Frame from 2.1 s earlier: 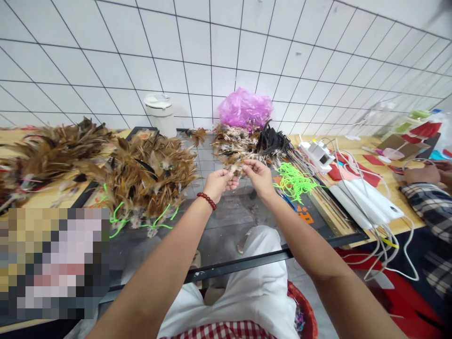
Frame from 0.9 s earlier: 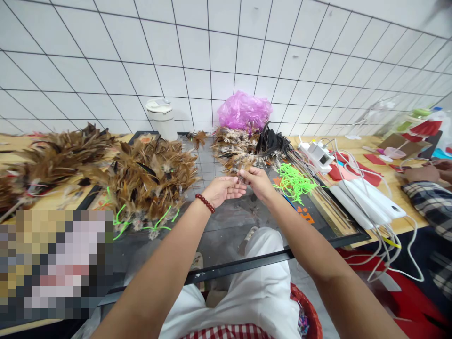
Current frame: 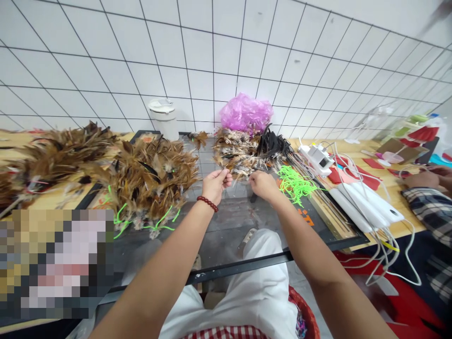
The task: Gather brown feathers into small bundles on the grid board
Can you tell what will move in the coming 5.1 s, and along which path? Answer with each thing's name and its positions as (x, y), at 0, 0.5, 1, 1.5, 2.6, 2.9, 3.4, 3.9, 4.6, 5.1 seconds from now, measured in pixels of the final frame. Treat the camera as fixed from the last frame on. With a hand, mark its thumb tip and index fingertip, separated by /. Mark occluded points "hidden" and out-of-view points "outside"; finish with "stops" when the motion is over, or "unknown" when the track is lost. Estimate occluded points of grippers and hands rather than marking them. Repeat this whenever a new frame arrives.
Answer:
small brown feather bundle: (227, 168) (234, 170) (242, 173) (245, 172) (228, 168) (228, 166) (227, 167) (232, 172) stops
left hand: (229, 169)/(229, 172) (239, 176)/(240, 177) (246, 185)/(244, 188) (247, 184)/(248, 188) (227, 169)/(228, 171) (226, 169)/(227, 171) (226, 168)/(226, 171) (233, 173)/(234, 175) (240, 187)/(235, 190) (238, 176)/(237, 177)
right hand: (248, 180)/(248, 183) (239, 173)/(240, 175) (247, 175)/(241, 180) (242, 178)/(246, 183) (246, 180)/(245, 183) (254, 162)/(254, 167) (242, 176)/(241, 174) (240, 181)/(236, 182) (240, 178)/(235, 178) (237, 180)/(239, 162)

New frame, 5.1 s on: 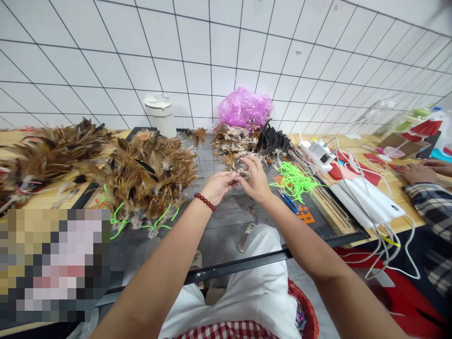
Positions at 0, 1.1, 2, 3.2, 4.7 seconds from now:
small brown feather bundle: (234, 168) (237, 168) (230, 166) (234, 168) (245, 169)
left hand: (238, 173)/(237, 174) (241, 177)/(240, 179) (234, 172)/(234, 174) (237, 173)/(237, 176) (245, 183)/(246, 185)
right hand: (237, 177)/(239, 159) (240, 173)/(242, 175) (248, 205)/(252, 203) (245, 170)/(250, 175) (242, 175)/(248, 181)

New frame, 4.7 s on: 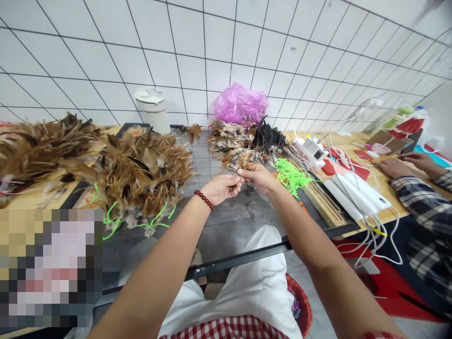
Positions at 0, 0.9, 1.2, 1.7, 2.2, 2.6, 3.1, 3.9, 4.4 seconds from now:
small brown feather bundle: (242, 166) (223, 159) (234, 164) (236, 164) (237, 164) (228, 160) (228, 159) (227, 160) (234, 165)
left hand: (241, 179)/(242, 181) (227, 165)/(229, 168) (233, 169)/(235, 171) (238, 171)/(238, 176) (241, 176)/(238, 180) (227, 163)/(228, 167) (232, 164)/(231, 168) (228, 166)/(230, 168) (240, 174)/(239, 178)
right hand: (238, 172)/(244, 178) (253, 167)/(250, 169) (239, 167)/(240, 167) (241, 163)/(241, 163) (234, 180)/(230, 179) (241, 163)/(246, 170) (231, 182)/(239, 187) (241, 163)/(243, 167) (235, 170)/(238, 172)

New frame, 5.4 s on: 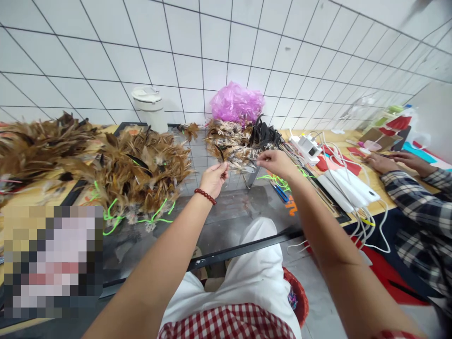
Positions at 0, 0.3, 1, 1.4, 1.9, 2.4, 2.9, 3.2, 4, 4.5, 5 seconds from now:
small brown feather bundle: (221, 156) (222, 157) (222, 156) (226, 157) (228, 159) (231, 161) (223, 158) (233, 161) (243, 166) (227, 156) (236, 161)
blue thread snips: (280, 192) (278, 188) (237, 165) (236, 171) (237, 173) (236, 176) (247, 169) (255, 170) (279, 173) stops
left hand: (230, 163)/(228, 165) (229, 163)/(228, 165) (228, 167)/(224, 169) (230, 170)/(226, 174) (230, 171)/(227, 176) (231, 174)/(228, 177) (229, 167)/(227, 170) (238, 172)/(237, 175) (245, 177)/(244, 182) (232, 165)/(232, 168) (239, 171)/(240, 173)
right hand: (257, 164)/(257, 164) (279, 193)/(281, 188) (241, 168)/(239, 163) (239, 174)/(240, 172) (236, 177)/(240, 178) (234, 178)/(240, 178) (249, 169)/(253, 170) (257, 165)/(256, 165) (242, 169)/(241, 173) (249, 183)/(250, 187) (245, 165)/(244, 170)

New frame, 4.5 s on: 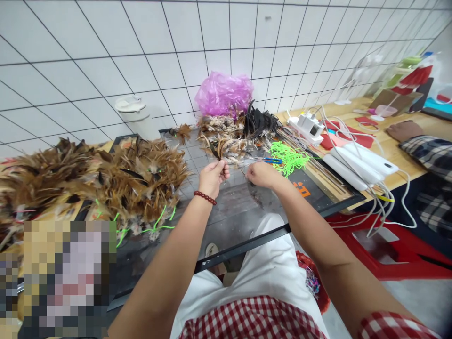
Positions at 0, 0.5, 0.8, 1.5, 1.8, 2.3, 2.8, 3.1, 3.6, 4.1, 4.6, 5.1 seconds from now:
small brown feather bundle: (220, 152) (229, 155) (223, 155) (233, 161) (225, 154) (221, 154) (229, 156) (226, 154) (221, 154) (226, 155) (224, 154) (236, 156)
left hand: (226, 160)/(227, 163) (235, 165)/(236, 167) (231, 165)/(232, 166) (239, 170)/(237, 175) (233, 166)/(232, 170) (229, 163)/(229, 167) (233, 167)/(236, 170) (231, 167)/(233, 169) (230, 163)/(230, 166) (232, 166)/(233, 168) (232, 164)/(232, 169) (242, 169)/(240, 176)
right hand: (248, 175)/(251, 179) (238, 158)/(239, 163) (235, 166)/(233, 165) (237, 170)/(235, 171) (253, 157)/(251, 156) (245, 164)/(244, 165) (234, 166)/(236, 169) (243, 162)/(241, 159) (243, 166)/(241, 168) (233, 163)/(235, 166) (233, 164)/(232, 163) (233, 165)/(240, 170)

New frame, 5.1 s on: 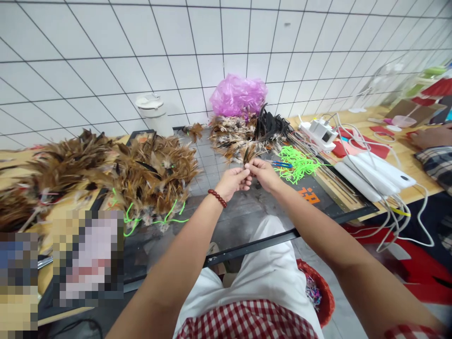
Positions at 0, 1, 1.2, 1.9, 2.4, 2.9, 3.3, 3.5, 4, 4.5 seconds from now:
small brown feather bundle: (247, 156) (220, 152) (219, 153) (230, 155) (230, 155) (234, 154) (228, 151) (227, 152) (236, 155) (233, 155)
left hand: (252, 170)/(250, 176) (224, 161)/(227, 163) (224, 161)/(228, 163) (231, 161)/(233, 164) (235, 160)/(236, 166) (237, 163)/(238, 167) (233, 160)/(233, 165) (232, 160)/(232, 164) (243, 164)/(241, 170) (240, 162)/(238, 169)
right hand: (244, 165)/(250, 170) (242, 164)/(241, 161) (246, 163)/(245, 163) (238, 163)/(240, 160) (236, 162)/(243, 158) (237, 164)/(234, 159) (245, 157)/(243, 159) (245, 159)/(241, 162) stops

